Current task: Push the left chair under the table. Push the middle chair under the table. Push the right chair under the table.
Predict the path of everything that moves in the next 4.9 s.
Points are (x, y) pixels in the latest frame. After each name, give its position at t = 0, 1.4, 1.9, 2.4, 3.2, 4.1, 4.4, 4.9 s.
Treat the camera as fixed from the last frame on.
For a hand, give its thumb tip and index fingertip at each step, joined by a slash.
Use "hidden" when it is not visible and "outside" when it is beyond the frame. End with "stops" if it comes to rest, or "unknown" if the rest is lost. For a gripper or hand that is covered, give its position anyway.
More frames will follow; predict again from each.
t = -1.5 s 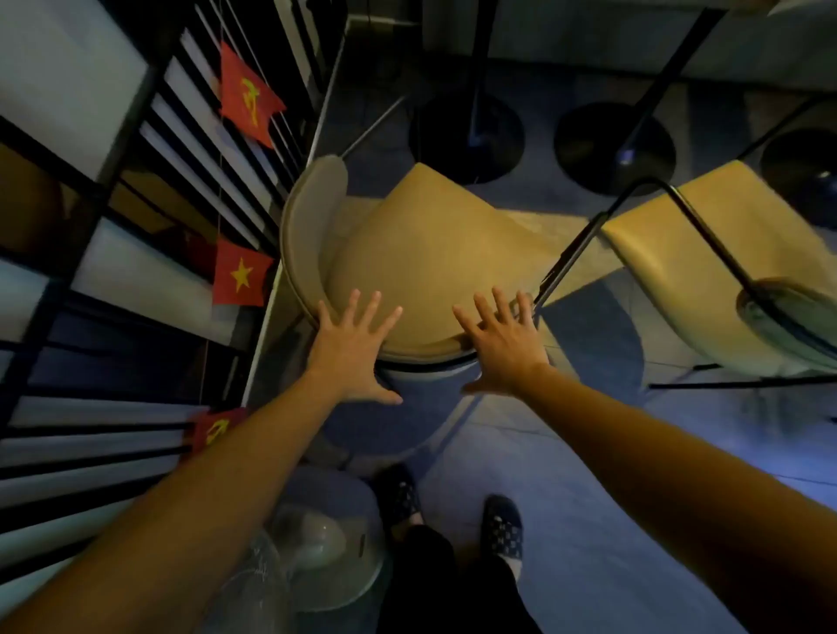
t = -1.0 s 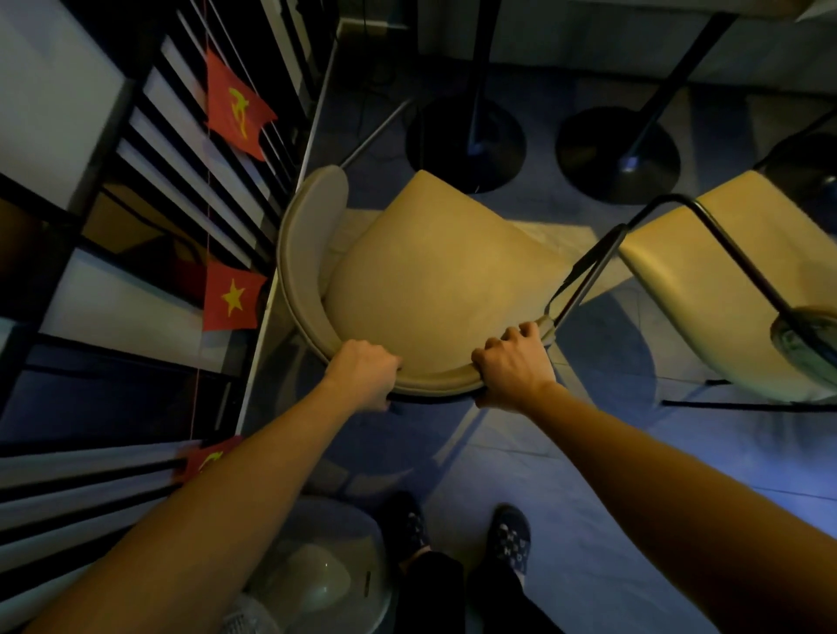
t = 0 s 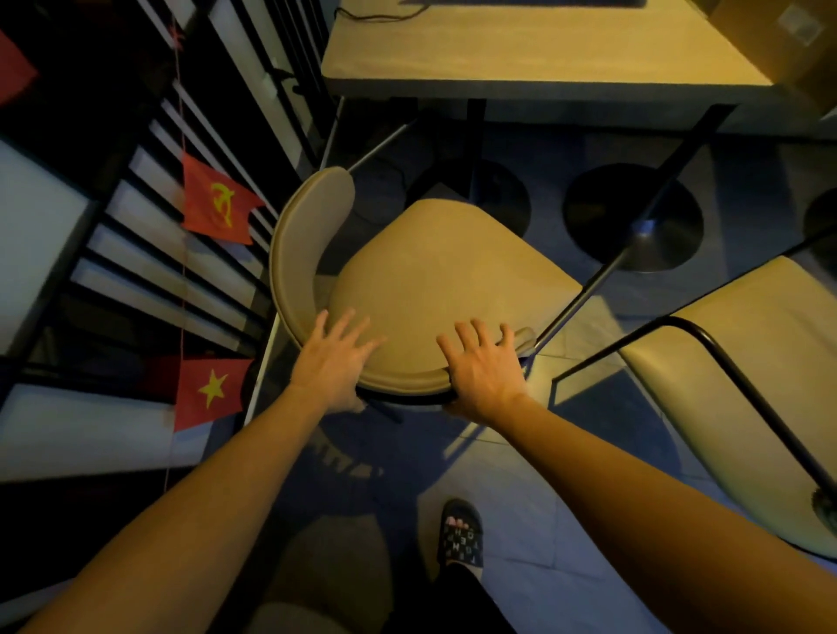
beige padded armchair with black frame: (745, 386) (745, 386) (771, 396) (777, 341) (802, 320) stops
left hand: (369, 408)/(382, 328) outside outside outside outside outside outside outside
right hand: (438, 407)/(444, 333) outside outside outside outside outside outside outside

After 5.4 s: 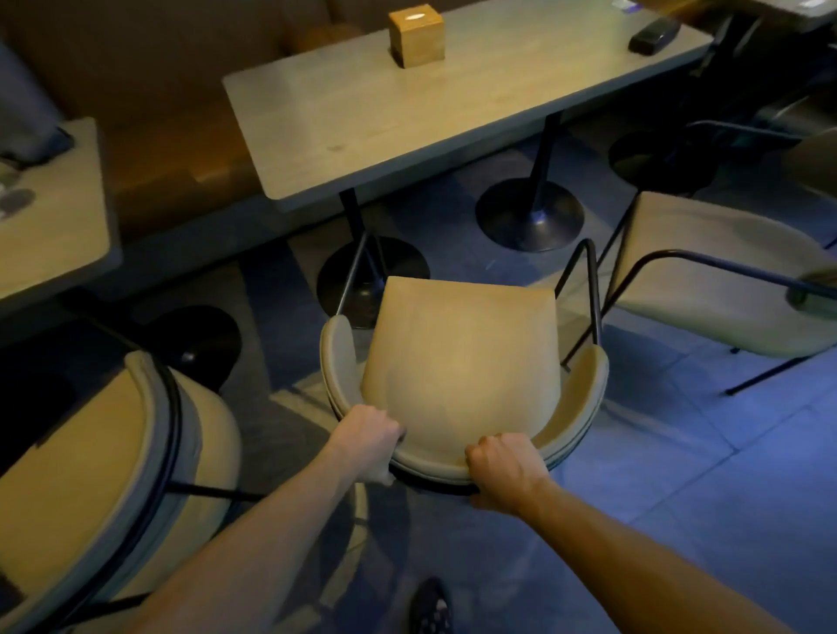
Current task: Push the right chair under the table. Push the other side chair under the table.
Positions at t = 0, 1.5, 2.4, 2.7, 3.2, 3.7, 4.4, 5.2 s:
beige padded armchair with black frame: (462, 376) (436, 347) stops
beige padded armchair with black frame: (726, 272) (726, 272) (726, 272) (748, 262) (748, 211) (758, 178) outside (746, 191)
left hand: (391, 475)/(386, 443) outside/(819, 281) outside outside outside/(816, 235) (836, 218)/(788, 211) outside outside
right hand: (476, 488)/(486, 469) outside outside outside outside outside outside outside

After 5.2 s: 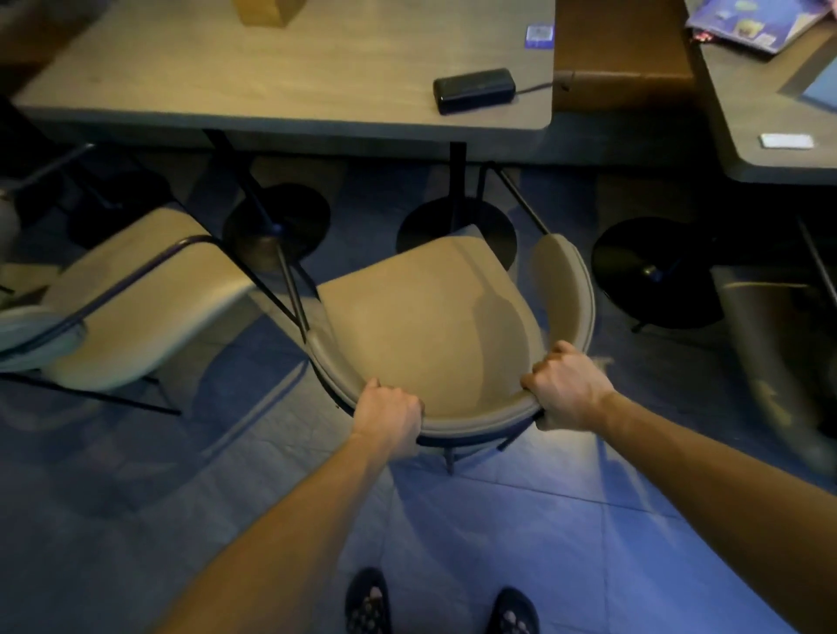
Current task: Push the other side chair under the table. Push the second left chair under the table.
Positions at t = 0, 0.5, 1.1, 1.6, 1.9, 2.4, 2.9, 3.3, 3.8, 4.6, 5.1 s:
beige padded armchair with black frame: (133, 303) (133, 303) (133, 303) (133, 303) (133, 303) (133, 303) (133, 303) (133, 303) (133, 303) (106, 294) (78, 285)
beige padded armchair with black frame: (438, 333) (440, 357) (447, 327) (450, 317) (448, 309) stops
left hand: (412, 437)/(408, 420) (336, 469)/(357, 385) (370, 411)/(373, 375) (391, 383)/(390, 351) (408, 402)/(402, 303) (195, 416)/(135, 304) outside outside outside outside outside
right hand: (534, 420)/(534, 393) (459, 504)/(460, 418) (487, 420)/(491, 397) (496, 387)/(498, 365) (463, 408)/(482, 309) (251, 399)/(270, 288) outside outside outside outside outside

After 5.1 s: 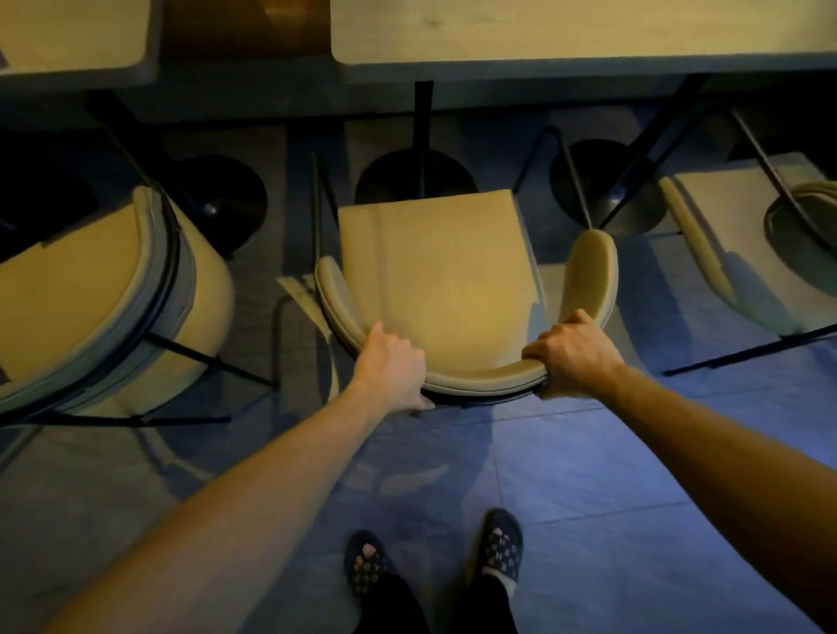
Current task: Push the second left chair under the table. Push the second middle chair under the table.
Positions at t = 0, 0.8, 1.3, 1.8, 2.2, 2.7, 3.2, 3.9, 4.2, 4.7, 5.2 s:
beige padded armchair with black frame: (102, 311) (102, 311) (102, 311) (102, 311) (102, 311) (102, 311) (102, 311) (102, 311) (107, 302) (119, 309) (99, 296)
beige padded armchair with black frame: (447, 290) (460, 263) (465, 257) (471, 258) (460, 268) (449, 265) stops
left hand: (437, 404)/(399, 366) (432, 350)/(412, 309) (428, 347)/(408, 306) (428, 363)/(426, 273) (438, 344)/(430, 323) (467, 370)/(448, 266) (237, 365)/(177, 252) outside outside outside outside
right hand: (531, 388)/(528, 361) (514, 345)/(533, 321) (511, 344)/(530, 322) (513, 364)/(507, 279) (539, 333)/(531, 315) (522, 358)/(527, 248) (297, 354)/(278, 237) (93, 387)/(67, 324) (106, 380)/(119, 346) outside/(32, 390) outside

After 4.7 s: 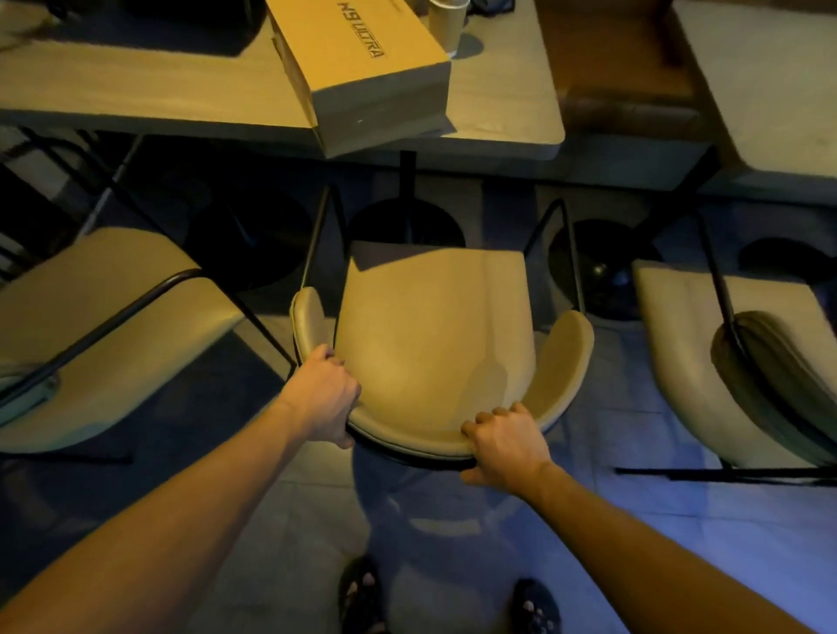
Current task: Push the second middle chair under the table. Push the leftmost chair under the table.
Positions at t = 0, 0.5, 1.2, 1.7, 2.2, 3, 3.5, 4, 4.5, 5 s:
beige padded armchair with black frame: (102, 333) (102, 333) (102, 333) (102, 333) (102, 333) (102, 333) (102, 325) (125, 312) (142, 293) (127, 303)
beige padded armchair with black frame: (435, 346) (411, 330) (415, 320) stops
left hand: (353, 442)/(338, 406) (328, 416)/(314, 380) (334, 409)/(348, 312) (309, 451)/(308, 326) outside outside outside outside outside outside
right hand: (462, 472)/(472, 432) (427, 439)/(441, 405) (407, 430)/(428, 336) (354, 445)/(409, 343) (96, 541)/(184, 398) outside outside outside outside/(32, 330) outside/(31, 337)

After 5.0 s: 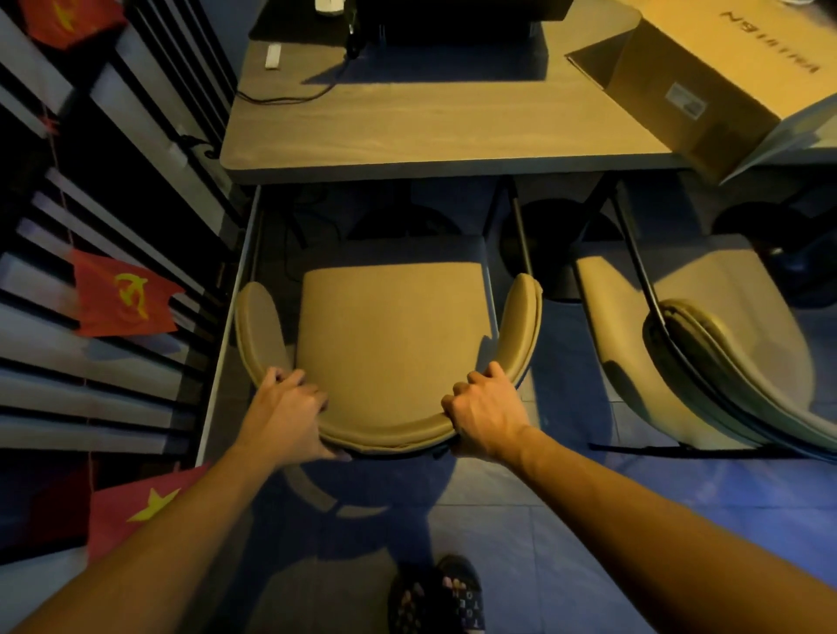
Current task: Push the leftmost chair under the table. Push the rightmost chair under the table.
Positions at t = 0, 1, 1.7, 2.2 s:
beige padded armchair with black frame: (392, 346) (367, 347) stops
left hand: (353, 461)/(306, 426) (823, 457)/(743, 331) (797, 452)/(761, 409) (776, 449)/(745, 407)
right hand: (449, 444)/(456, 408) (830, 442)/outside outside outside

